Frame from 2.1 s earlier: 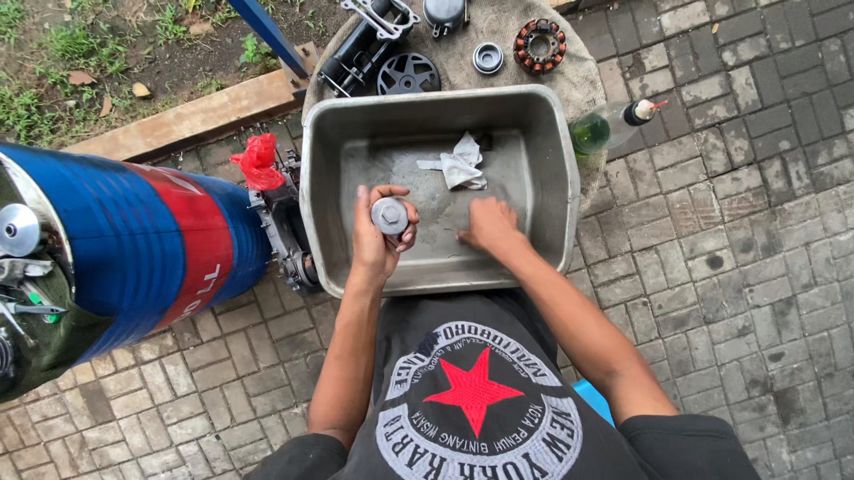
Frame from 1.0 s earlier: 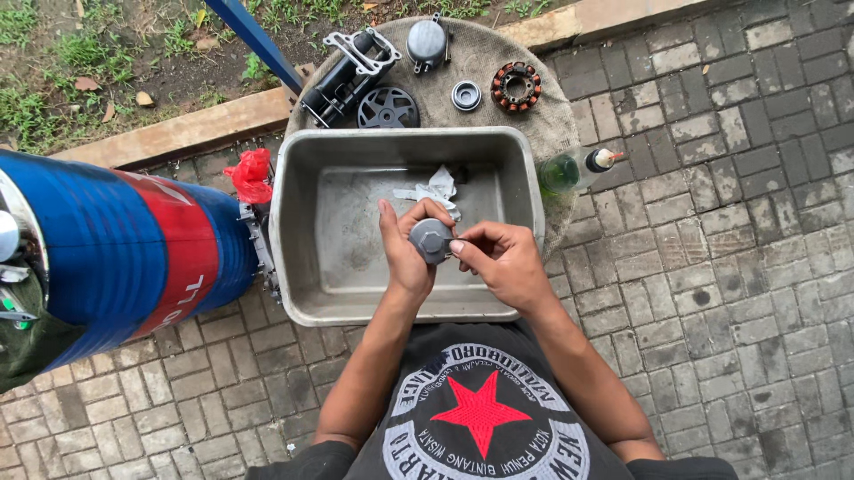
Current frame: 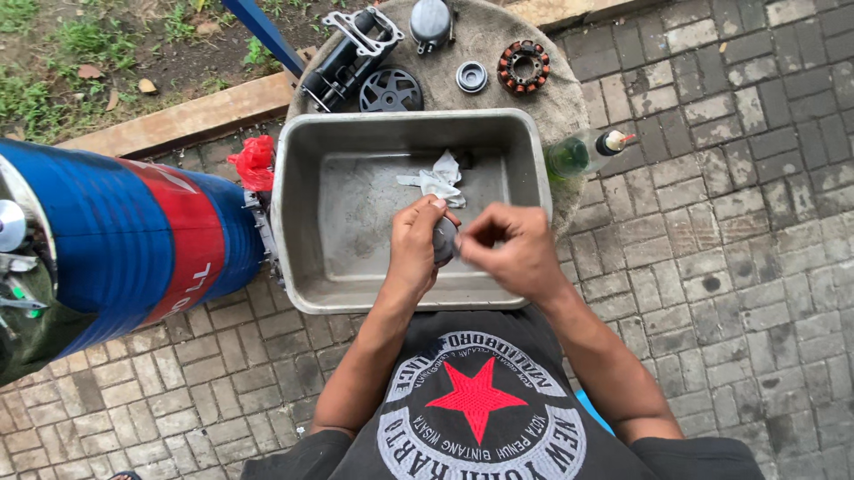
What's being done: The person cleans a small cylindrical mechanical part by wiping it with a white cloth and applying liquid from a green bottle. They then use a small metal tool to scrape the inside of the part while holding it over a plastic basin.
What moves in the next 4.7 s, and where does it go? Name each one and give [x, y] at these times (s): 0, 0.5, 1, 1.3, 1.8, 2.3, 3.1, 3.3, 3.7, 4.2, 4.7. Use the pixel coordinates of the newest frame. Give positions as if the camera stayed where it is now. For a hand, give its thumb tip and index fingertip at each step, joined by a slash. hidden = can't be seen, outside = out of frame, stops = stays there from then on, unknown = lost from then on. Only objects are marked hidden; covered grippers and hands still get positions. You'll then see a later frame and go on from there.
round grey metal cap: [443, 240] [440, 238] [437, 242] [438, 250] [438, 250] [441, 264] [434, 248] stops
small dark scraping piece: hidden hidden hidden [458, 268] [461, 275] [464, 281] [450, 266] [473, 235] [455, 264] [455, 264] [458, 254]
left hand: [441, 203]/[455, 221] [437, 202]/[451, 220] [430, 200]/[438, 220] [438, 208]/[437, 233] [432, 200]/[449, 235] [435, 203]/[461, 247] [388, 217]/[437, 223] [395, 208]/[431, 221] [396, 209]/[441, 229] [393, 205]/[441, 228] [393, 201]/[440, 228]
right hand: [457, 241]/[458, 238] [465, 215]/[467, 214] [447, 252]/[456, 243] [456, 256]/[458, 261] [448, 273]/[459, 271] [457, 248]/[468, 282] [455, 261]/[457, 261] [479, 230]/[477, 225] [456, 260]/[459, 253] [456, 257]/[457, 250] [458, 248]/[464, 238]

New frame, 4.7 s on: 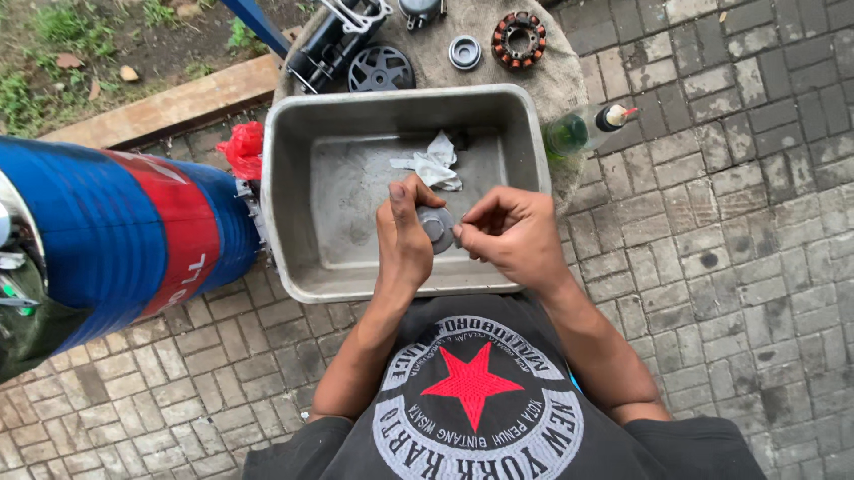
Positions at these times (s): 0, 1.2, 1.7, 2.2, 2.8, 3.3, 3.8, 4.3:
round grey metal cap: [435, 228] [403, 205] [378, 199] [369, 188] [368, 193] [370, 186] [345, 189] [339, 197]
green bottle with nozzle: [580, 129] [580, 129] [600, 147] [444, 294] [404, 300] [399, 293] [479, 240] [575, 135]
left hand: [388, 184]/[438, 211] [426, 213]/[409, 179] [374, 185]/[377, 180] [361, 180]/[363, 167] [355, 178]/[375, 167] [359, 174]/[374, 158] [333, 163]/[356, 171] [316, 166]/[352, 167]
right hand: [457, 231]/[463, 221] [558, 145]/[656, 128] [582, 155]/[623, 122] [415, 270]/[429, 269] [381, 263]/[393, 273] [378, 261]/[390, 271] [473, 270]/[508, 185] [553, 141]/[608, 122]

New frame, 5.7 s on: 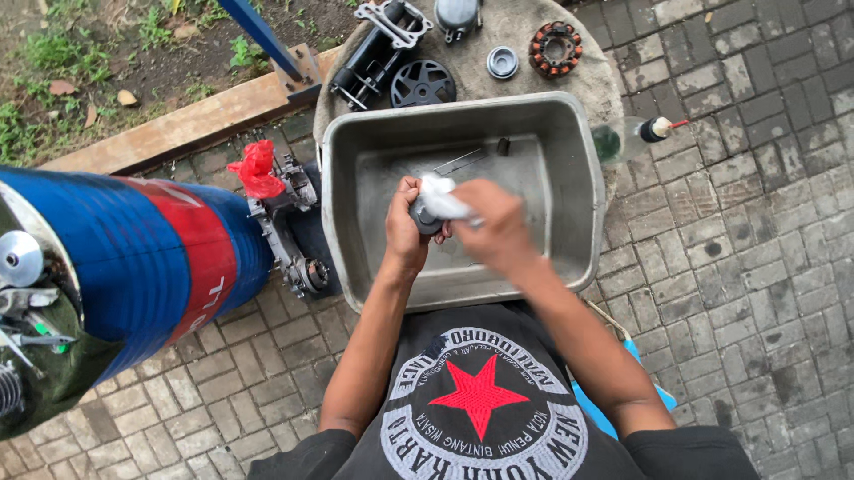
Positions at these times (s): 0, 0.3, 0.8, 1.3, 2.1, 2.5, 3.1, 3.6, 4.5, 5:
round grey metal cap: [426, 217] [415, 215] [428, 219] [434, 224] [406, 216] [392, 212] [441, 214] [475, 216] [465, 227] [461, 237]
white cloth: [443, 199] [429, 207] [449, 182] [443, 208] [444, 229] [445, 198] [441, 216] [459, 247] [451, 226] [450, 225]
left hand: [416, 189]/[428, 193] [406, 188]/[423, 196] [415, 181]/[446, 177] [407, 204]/[467, 178] [409, 213]/[466, 177] [334, 177]/[395, 159] [389, 194]/[434, 146] [444, 222]/[457, 215] [445, 230]/[458, 193] [444, 218]/[464, 193]
right hand: [454, 214]/[450, 203] [430, 236]/[429, 214] [424, 231]/[432, 215] [442, 204]/[436, 207] [450, 199]/[440, 205] [445, 222]/[452, 204] [416, 246]/[420, 207] [487, 200]/[488, 189] [471, 220]/[487, 212] [472, 222]/[480, 216]

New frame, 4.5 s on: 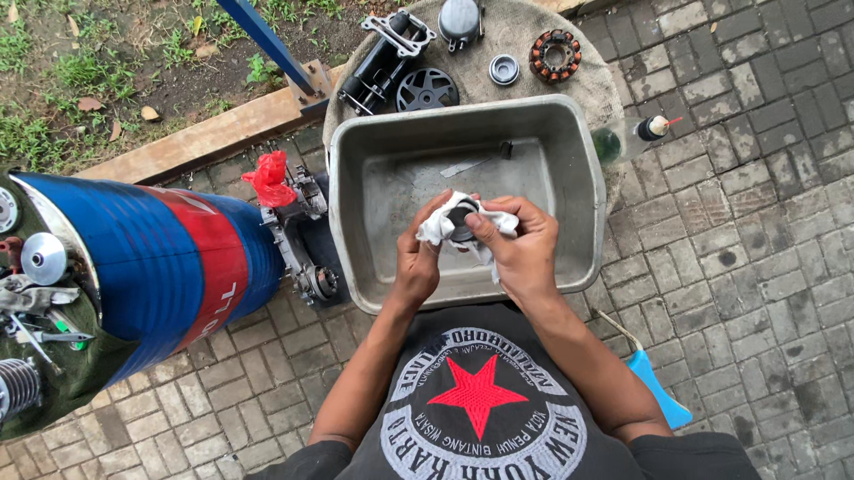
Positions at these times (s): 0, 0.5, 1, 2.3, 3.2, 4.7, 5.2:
round grey metal cap: [462, 221] [457, 230] [461, 223] hidden hidden hidden [548, 231]
white cloth: [447, 220] [447, 218] [442, 227] [444, 226] [505, 196] [627, 187] [590, 259]
left hand: [441, 223]/[454, 188] [439, 210]/[459, 188] [455, 252]/[432, 198] [437, 226]/[445, 190] [491, 207]/[509, 170] [627, 182]/[636, 179] [495, 215]/[529, 207]
right hand: [468, 214]/[483, 207] [468, 216]/[476, 210] [471, 212]/[472, 224] [432, 230]/[444, 226] [497, 218]/[506, 202] [618, 200]/[631, 204] [628, 297]/[655, 292]

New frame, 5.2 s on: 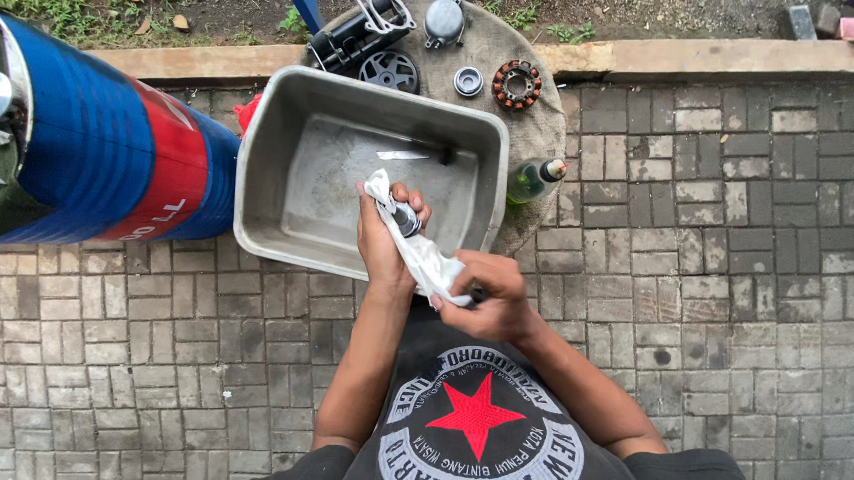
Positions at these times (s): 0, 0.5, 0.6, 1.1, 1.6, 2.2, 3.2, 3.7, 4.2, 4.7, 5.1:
round grey metal cap: [404, 219] [385, 207] [381, 205] [362, 194] [367, 196] [390, 208] [396, 212] [402, 213] [408, 215] [419, 214] [417, 222]
white cloth: [420, 253] [349, 207] [313, 202] [364, 215] [364, 215] [374, 208] [389, 220] [375, 214] [393, 221] [404, 207] [411, 196]
left hand: [358, 184]/[392, 189] [276, 178]/[307, 182] [288, 179]/[287, 178] [356, 223]/[358, 173] [356, 222]/[351, 181] [376, 232]/[381, 176] [376, 234]/[398, 194] [369, 225]/[378, 179] [386, 226]/[395, 200] [400, 222]/[403, 195] [415, 213]/[421, 188]
right hand: [431, 296]/[457, 300] [471, 263]/[497, 264] [479, 256]/[488, 225] [452, 210]/[407, 187] [397, 229]/[407, 225] [394, 223]/[398, 207] [416, 208]/[416, 214] [449, 204]/[453, 215] [413, 224]/[420, 212] [416, 225]/[428, 204] [432, 229]/[427, 212]

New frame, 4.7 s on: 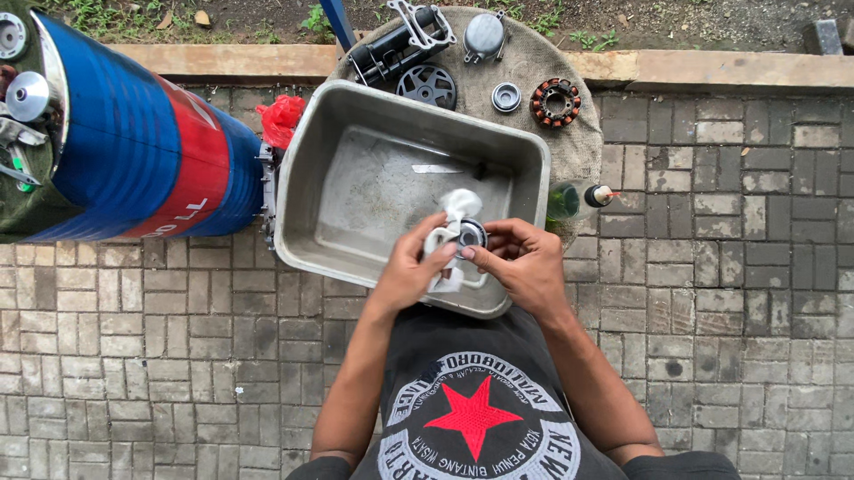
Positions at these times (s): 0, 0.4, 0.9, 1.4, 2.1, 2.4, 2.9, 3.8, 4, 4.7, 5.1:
round grey metal cap: [468, 239] [467, 247] [466, 247] [464, 251] [462, 251] [459, 245] [475, 256] [479, 269] [492, 248] [467, 220] [454, 227]
white cloth: [450, 229] [462, 221] [465, 222] [462, 225] [458, 227] [452, 224] [457, 241] [468, 232] [465, 227] [437, 205] [449, 202]
left hand: [446, 244]/[448, 216] [465, 238]/[473, 213] [456, 237]/[469, 218] [454, 245]/[468, 223] [450, 242]/[463, 222] [451, 240]/[457, 220] [456, 251]/[466, 238] [452, 235]/[470, 221] [441, 222]/[456, 222] [435, 230]/[440, 213] [448, 227]/[453, 209]
right hand: [465, 250]/[477, 229] [482, 255]/[478, 238] [487, 246]/[486, 254] [492, 246]/[491, 252] [503, 241]/[503, 249] [484, 255]/[493, 227] [485, 258]/[485, 248] [478, 266]/[480, 259] [495, 241]/[497, 236] [463, 217]/[473, 216] [443, 225]/[462, 224]

